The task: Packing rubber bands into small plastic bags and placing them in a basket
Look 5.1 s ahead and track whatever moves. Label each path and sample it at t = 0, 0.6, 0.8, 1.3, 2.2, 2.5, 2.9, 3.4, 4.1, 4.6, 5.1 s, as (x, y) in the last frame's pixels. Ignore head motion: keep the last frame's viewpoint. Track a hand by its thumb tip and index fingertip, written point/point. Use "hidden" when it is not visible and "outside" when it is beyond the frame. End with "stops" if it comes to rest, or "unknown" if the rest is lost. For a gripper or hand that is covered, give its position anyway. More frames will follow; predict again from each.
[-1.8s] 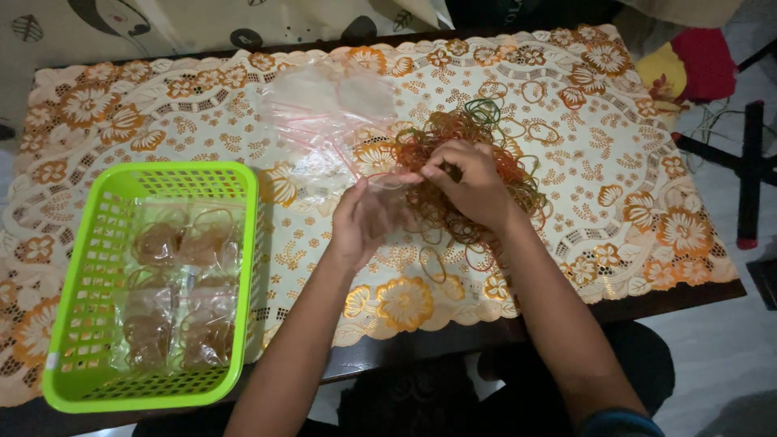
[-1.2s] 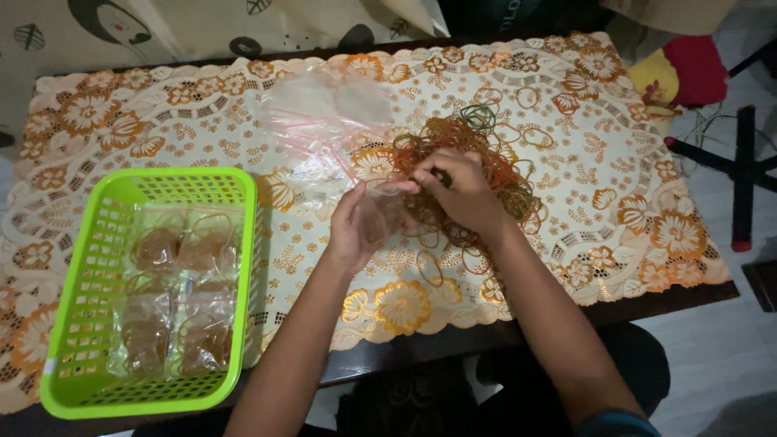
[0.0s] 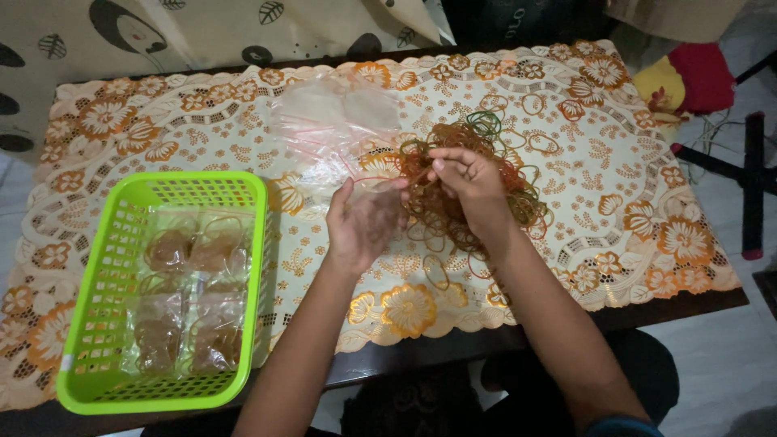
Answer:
small clear zip bag: (378, 209) (387, 216) (392, 215) (388, 209) (408, 227) (395, 226) (378, 210) hidden hidden (360, 216) (366, 212)
left hand: (346, 177)/(405, 178) (363, 181)/(414, 185) (365, 179)/(415, 184) (365, 177)/(407, 181) (410, 199)/(422, 219) (393, 192)/(406, 219) (372, 188)/(387, 201) (368, 186)/(363, 165) (381, 190)/(371, 166) (524, 357)/(535, 296) outside
right hand: (435, 162)/(431, 150) (423, 224)/(417, 223) (425, 227)/(423, 223) (424, 180)/(424, 184) (399, 246)/(405, 248) (388, 241)/(391, 243) (365, 218)/(371, 226) (381, 213)/(370, 222) (386, 220)/(373, 223) (361, 208)/(358, 219) (375, 201)/(369, 216)

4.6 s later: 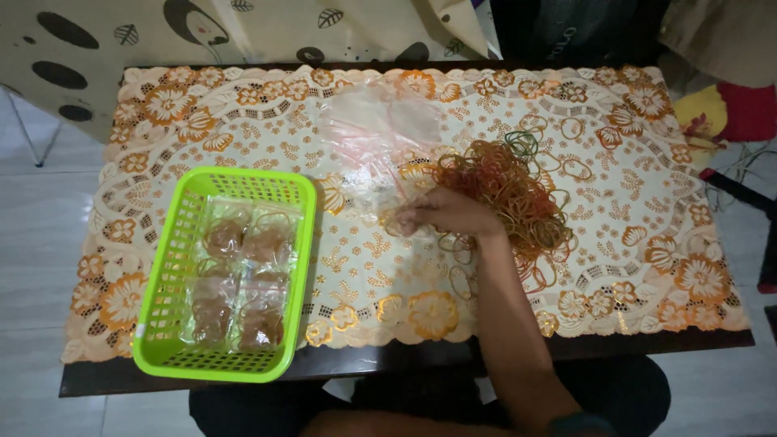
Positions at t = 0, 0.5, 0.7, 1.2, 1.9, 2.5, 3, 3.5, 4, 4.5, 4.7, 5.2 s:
small clear zip bag: (401, 220) (409, 218) (429, 216) (447, 216) (444, 234) (441, 231) (442, 224) (447, 225) (446, 227) (446, 222) (444, 221) (438, 218)
left hand: (537, 364)/(554, 310) outside outside (448, 179)/(471, 196) (458, 205)/(465, 223) (453, 204)/(459, 220) (448, 203)/(455, 216) (454, 200)/(462, 218) (452, 199)/(462, 208) (446, 203)/(458, 204) (448, 203)/(461, 202) (436, 197)/(448, 203)
right hand: (404, 213)/(398, 221) (418, 209)/(410, 220) (433, 212)/(450, 233) (449, 222)/(450, 236) (453, 229)/(445, 230) (444, 235)/(437, 227) (456, 215)/(450, 217) (460, 203)/(456, 210) (452, 191)/(447, 210) (450, 192)/(439, 206) (445, 199)/(440, 191) (438, 197)/(432, 190)

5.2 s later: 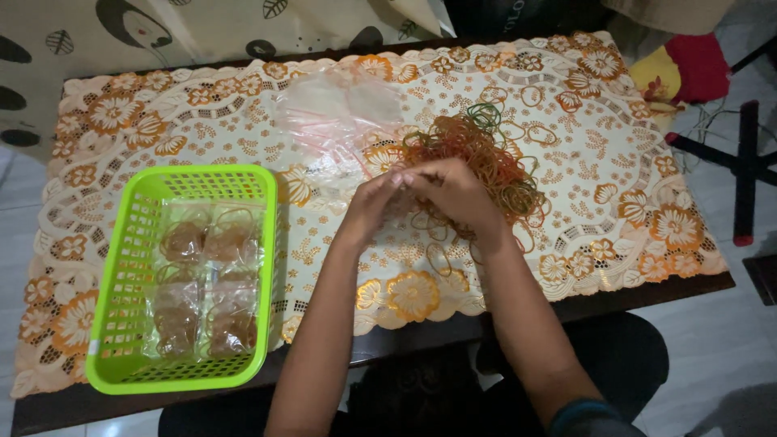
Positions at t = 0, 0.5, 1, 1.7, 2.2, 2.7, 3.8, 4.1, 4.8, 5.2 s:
left hand: (396, 174)/(411, 180) (400, 179)/(414, 194) (411, 177)/(424, 185) (406, 175)/(422, 180) (406, 175)/(423, 172) (411, 179)/(423, 174) (402, 171)/(426, 177) (403, 172)/(427, 174) (394, 170)/(411, 168) (401, 175)/(410, 169)
right hand: (399, 174)/(393, 169) (403, 188)/(394, 182) (412, 162)/(419, 196) (418, 162)/(411, 163) (433, 163)/(424, 153) (431, 155)/(425, 150) (432, 143)/(429, 134) (427, 149)/(426, 139) (405, 173)/(402, 166) (398, 174)/(392, 192)

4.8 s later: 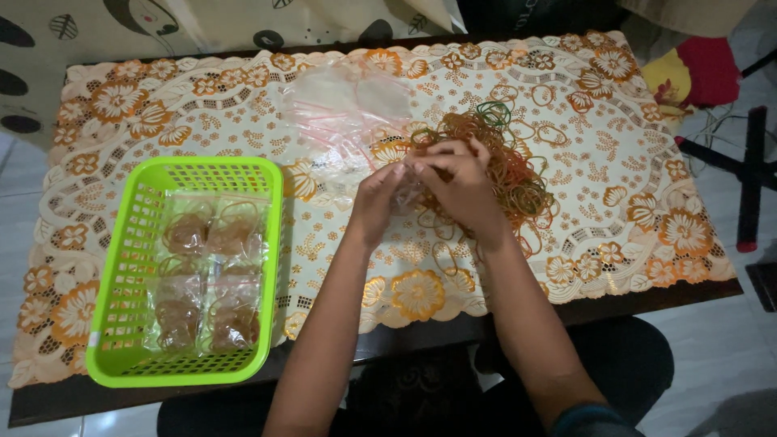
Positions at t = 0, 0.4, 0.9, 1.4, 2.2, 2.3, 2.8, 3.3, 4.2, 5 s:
small clear zip bag: (408, 189) (411, 192) (411, 189) (406, 188) (428, 208) (427, 203) (401, 185) stops
left hand: (403, 166)/(420, 164) (409, 171)/(418, 165) (416, 177)/(424, 165) (398, 158)/(417, 158) (410, 164)/(460, 178) (413, 159)/(438, 196) (371, 153)/(422, 160) (377, 154)/(426, 162) stops
right hand: (414, 169)/(410, 162) (407, 169)/(399, 188) (402, 175)/(403, 186) (406, 169)/(406, 187) (446, 200)/(440, 189) (440, 177)/(427, 168) (490, 175)/(498, 164) (484, 168)/(488, 164) (487, 178)/(486, 171) (490, 163)/(486, 137)

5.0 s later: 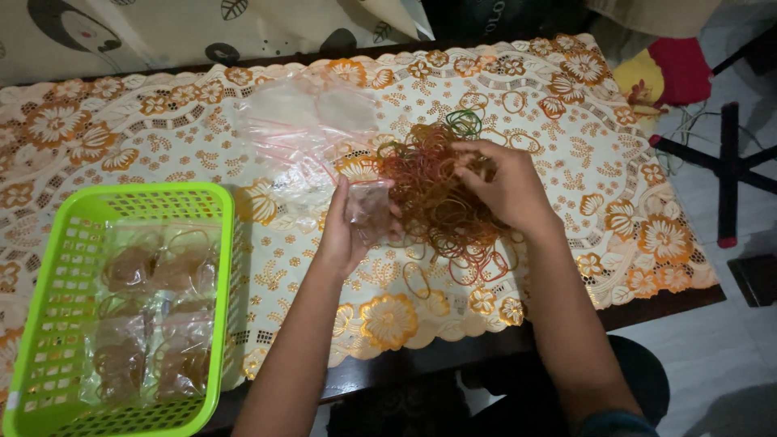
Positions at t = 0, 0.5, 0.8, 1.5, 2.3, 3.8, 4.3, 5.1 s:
small clear zip bag: (370, 210) (364, 209) (374, 217) (359, 212) (393, 225) (390, 218) (384, 219) (376, 221)
left hand: (337, 178)/(391, 182) (325, 176)/(384, 175) (337, 183)/(405, 186) (320, 178)/(385, 180) (376, 189)/(419, 204) (368, 188)/(404, 190) (356, 186)/(403, 184) (338, 183)/(396, 185)
right hand: (459, 181)/(452, 153) (444, 184)/(437, 169) (418, 203)/(415, 185) (424, 207)/(411, 189) (434, 189)/(432, 182) (434, 177)/(437, 169) (426, 191)/(422, 177) (411, 235)/(401, 230)

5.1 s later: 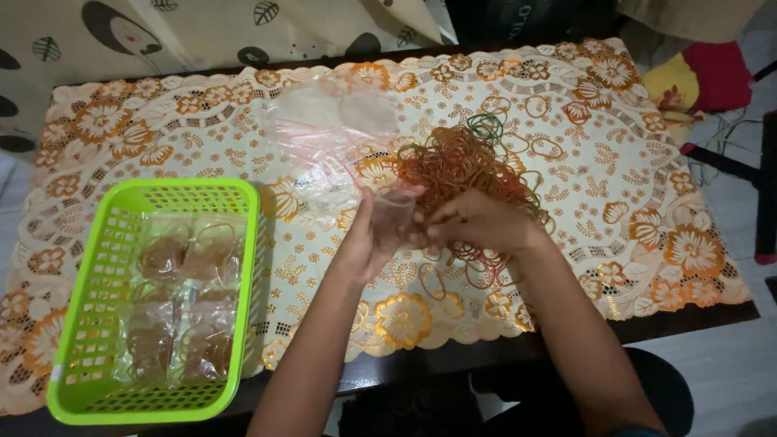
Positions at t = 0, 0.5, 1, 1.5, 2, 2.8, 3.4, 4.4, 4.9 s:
small clear zip bag: (393, 220) (411, 227) (415, 230) (413, 224) (373, 205) (384, 208) (387, 209) (387, 210) (397, 216)
left hand: (358, 181)/(415, 185) (410, 202)/(435, 210) (431, 225)/(436, 229) (413, 199)/(429, 211) (339, 177)/(393, 175) (352, 178)/(401, 179) (356, 178)/(405, 180) (358, 179)/(403, 181) (362, 184)/(421, 189)
right hand: (428, 235)/(418, 230) (436, 199)/(435, 192) (422, 252)/(433, 265) (440, 232)/(426, 223) (435, 198)/(438, 189) (477, 163)/(476, 152) (454, 200)/(452, 182) (459, 207)/(453, 193) (443, 216)/(440, 203)

